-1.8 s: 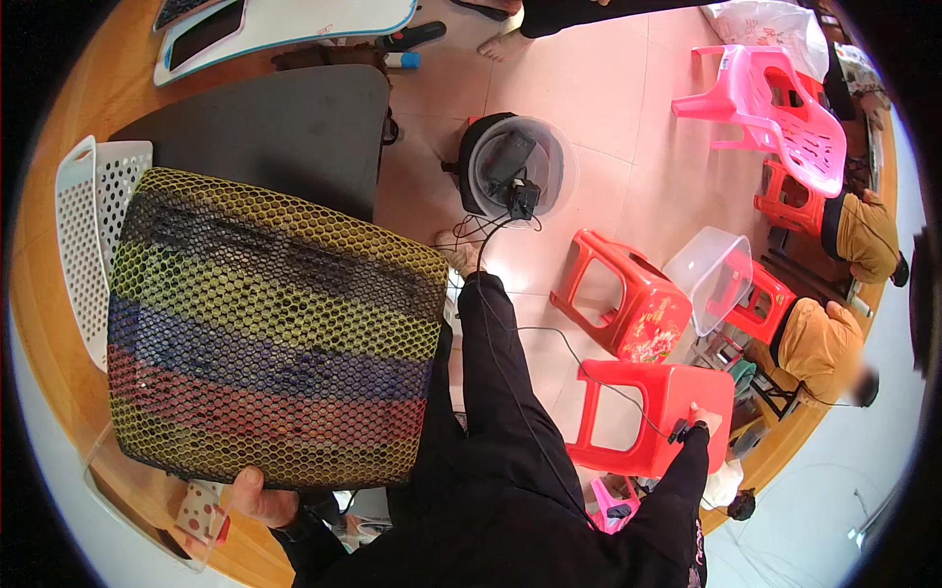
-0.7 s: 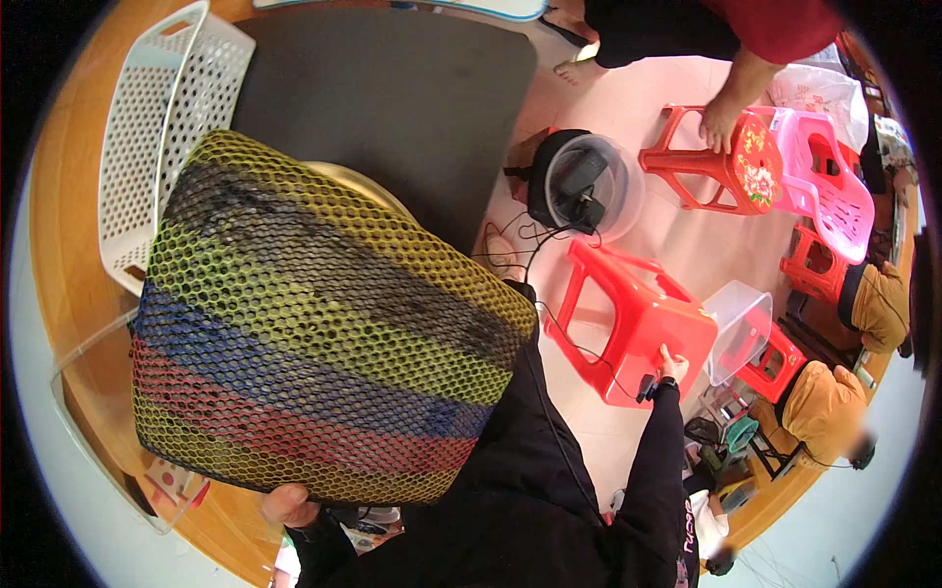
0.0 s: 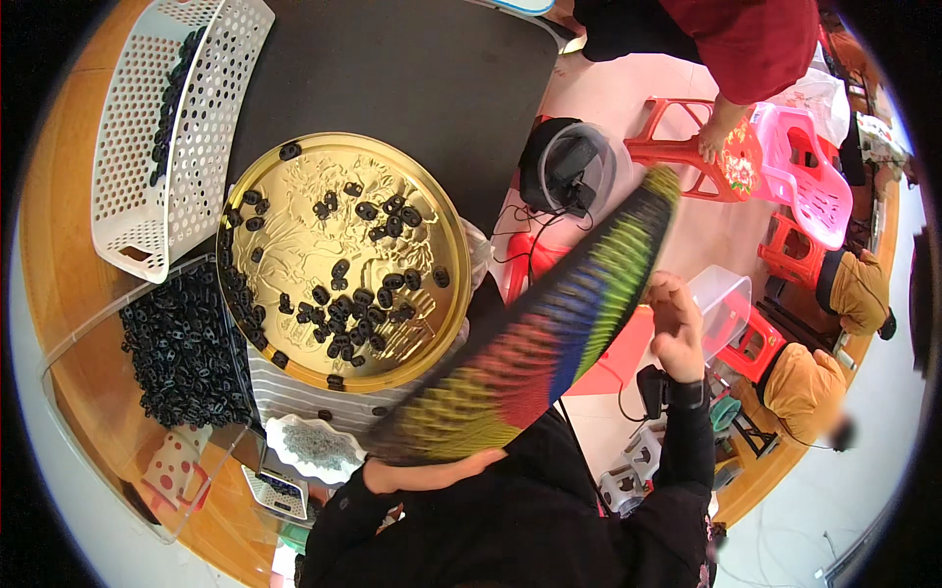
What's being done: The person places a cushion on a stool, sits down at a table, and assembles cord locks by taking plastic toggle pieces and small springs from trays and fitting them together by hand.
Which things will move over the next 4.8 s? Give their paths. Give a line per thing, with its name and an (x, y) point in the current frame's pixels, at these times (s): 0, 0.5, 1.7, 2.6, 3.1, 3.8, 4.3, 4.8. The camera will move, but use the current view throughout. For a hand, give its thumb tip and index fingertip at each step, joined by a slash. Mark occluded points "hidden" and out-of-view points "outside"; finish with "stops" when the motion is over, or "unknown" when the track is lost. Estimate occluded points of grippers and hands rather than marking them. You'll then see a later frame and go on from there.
striped mesh cushion: (533, 335) (684, 276) (591, 352) (602, 339) hidden hidden hidden hidden
left hand: (483, 455)/(498, 418) (506, 382)/(495, 325) (438, 458)/(435, 419) (423, 445)/(409, 408) (436, 436)/(415, 402) (481, 524)/(467, 513) (512, 475)/(518, 466) (505, 418)/(498, 405)
right hand: (646, 327)/(650, 272) (750, 311)/(738, 299) (636, 295)/(636, 285) (556, 294)/(560, 293) (546, 274)/(546, 267) (555, 235)/(544, 234) (527, 201)/(525, 201) (525, 152)/(507, 150)

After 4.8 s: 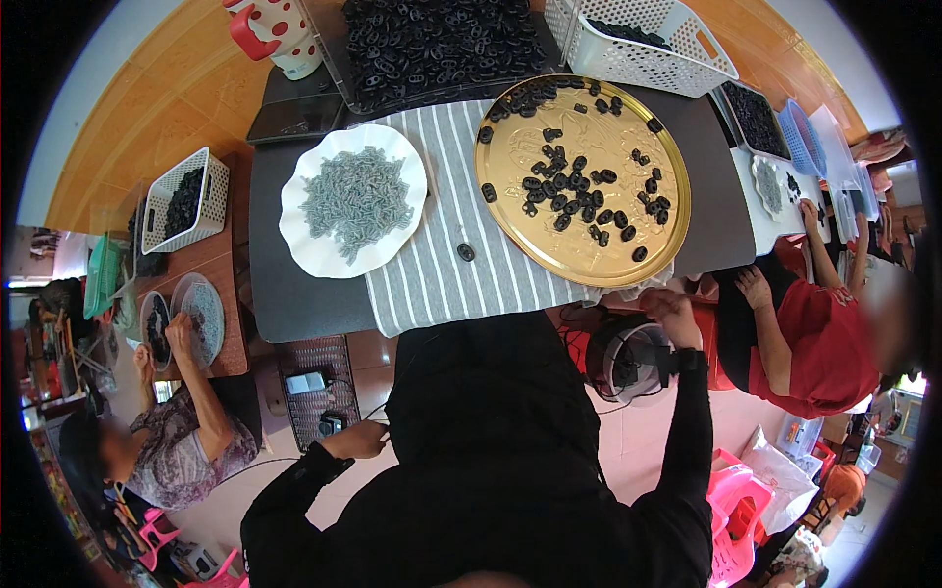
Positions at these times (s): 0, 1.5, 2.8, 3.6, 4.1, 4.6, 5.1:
left hand: (383, 445)/(388, 431) (399, 376)/(403, 364) unknown
right hand: (653, 309)/(645, 297) (555, 383)/(538, 373) (611, 348)/(598, 328) (610, 307)/(603, 281) (605, 260)/(608, 248) (538, 215)/(535, 205) (528, 227)/(521, 218)

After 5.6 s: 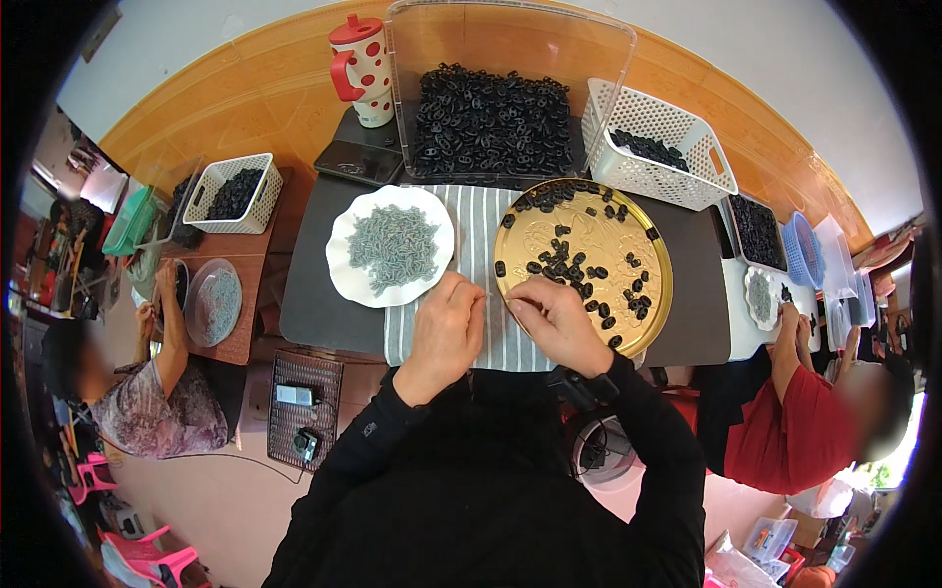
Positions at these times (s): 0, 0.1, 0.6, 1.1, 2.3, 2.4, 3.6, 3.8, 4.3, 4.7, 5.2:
black cord lock plunger: (501, 299) (496, 300) (489, 311) hidden (516, 335) (507, 340) (500, 345) (500, 354) (521, 343) stops
small metal spring: hidden hidden hidden hidden (487, 347) (491, 344) (496, 352) (499, 358) (521, 353) stops
left hand: (478, 299)/(479, 295) (480, 306)/(482, 300) (482, 309)/(485, 315) (486, 331)/(491, 330) (484, 333)/(492, 336) (487, 334)/(496, 337) (489, 338)/(496, 344) (493, 349)/(498, 354) (475, 325)/(468, 308) (471, 320)/(471, 310) (462, 332)/(462, 320)
right hand: (516, 303)/(512, 299) (504, 303)/(501, 302) (497, 316)/(498, 314) (504, 341)/(501, 334) (526, 329)/(520, 322) (517, 337)/(509, 330) (508, 344)/(506, 336) (509, 347)/(504, 342) (529, 340)/(525, 332) (521, 343)/(518, 332) (523, 345)/(522, 338)

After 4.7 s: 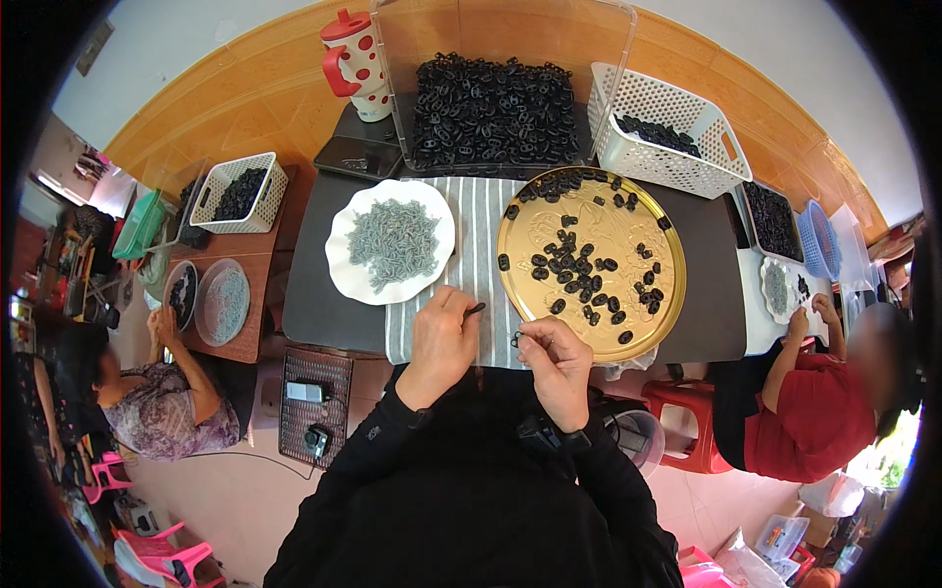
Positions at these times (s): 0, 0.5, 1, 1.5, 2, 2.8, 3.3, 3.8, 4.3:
black oval cord lock shell: (477, 309) (478, 319) (482, 317) (494, 326) (501, 335) (500, 339) (503, 342) (501, 354) (501, 354)
left hand: (473, 315)/(473, 305) (464, 328)/(463, 316) (481, 325)/(479, 312) (484, 331)/(490, 314) (494, 344)/(500, 324) (497, 351)/(502, 328) (506, 361)/(507, 328) (501, 370)/(508, 338) (500, 370)/(510, 341)
right hand: (524, 339)/(521, 327) (527, 341)/(526, 333) (522, 343)/(520, 334) (515, 341)/(518, 332) (516, 340)/(519, 333) (514, 343)/(513, 335) (515, 348)/(516, 333) (508, 364)/(516, 350) (507, 364)/(516, 358)

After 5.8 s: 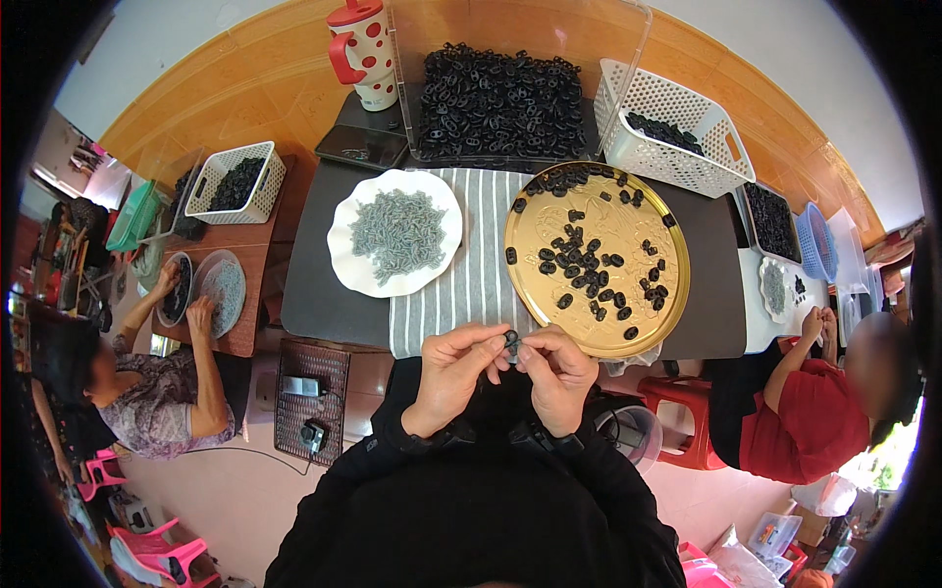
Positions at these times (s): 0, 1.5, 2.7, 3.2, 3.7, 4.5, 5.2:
left hand: (497, 343)/(508, 325) (509, 357)/(517, 329) (512, 361)/(523, 335) (488, 350)/(492, 327) (482, 339)/(485, 321) (479, 300)/(482, 298) (490, 326)/(492, 322)
right hand: (525, 349)/(525, 342) (524, 351)/(524, 329) (528, 350)/(526, 336) (652, 174)/(645, 167) (529, 265)/(524, 256) (623, 300)/(622, 292) (591, 280)/(591, 274)

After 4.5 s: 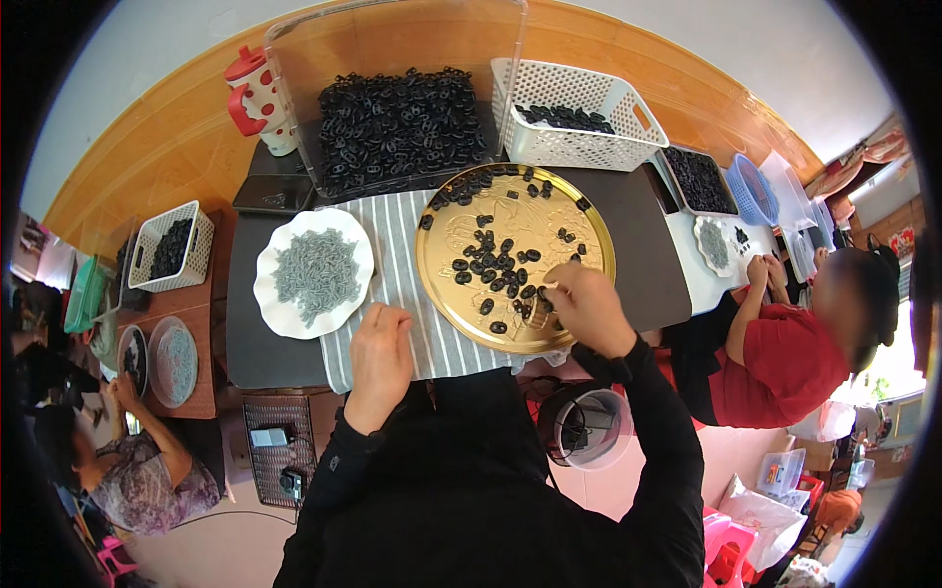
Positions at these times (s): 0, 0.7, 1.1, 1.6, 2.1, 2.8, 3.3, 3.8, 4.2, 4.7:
black cord lock plunger: hidden (509, 275) (476, 315) (440, 347) (440, 351) (439, 356) (448, 353) (448, 368) (476, 357) (533, 332)
small metal spring: hidden hidden (425, 351) (434, 354) (435, 357) (440, 365) (446, 361) (447, 374) (478, 365) hidden
left hand: (404, 322)/(407, 319) (419, 346)/(420, 342) (423, 348)/(433, 344) (428, 353)/(439, 354) (431, 356)/(439, 358) (437, 362)/(441, 362) (441, 364)/(447, 365) (446, 374)/(446, 377) (440, 381)/(437, 369) (484, 317)/(477, 304)
right hand: (548, 293)/(546, 286) (515, 280)/(514, 274) (486, 317)/(480, 309) (451, 350)/(443, 339) (453, 353)/(444, 343) (454, 357)/(445, 349) (461, 355)/(457, 347) (463, 366)/(457, 361) (486, 365)/(477, 351) (531, 341)/(542, 319)

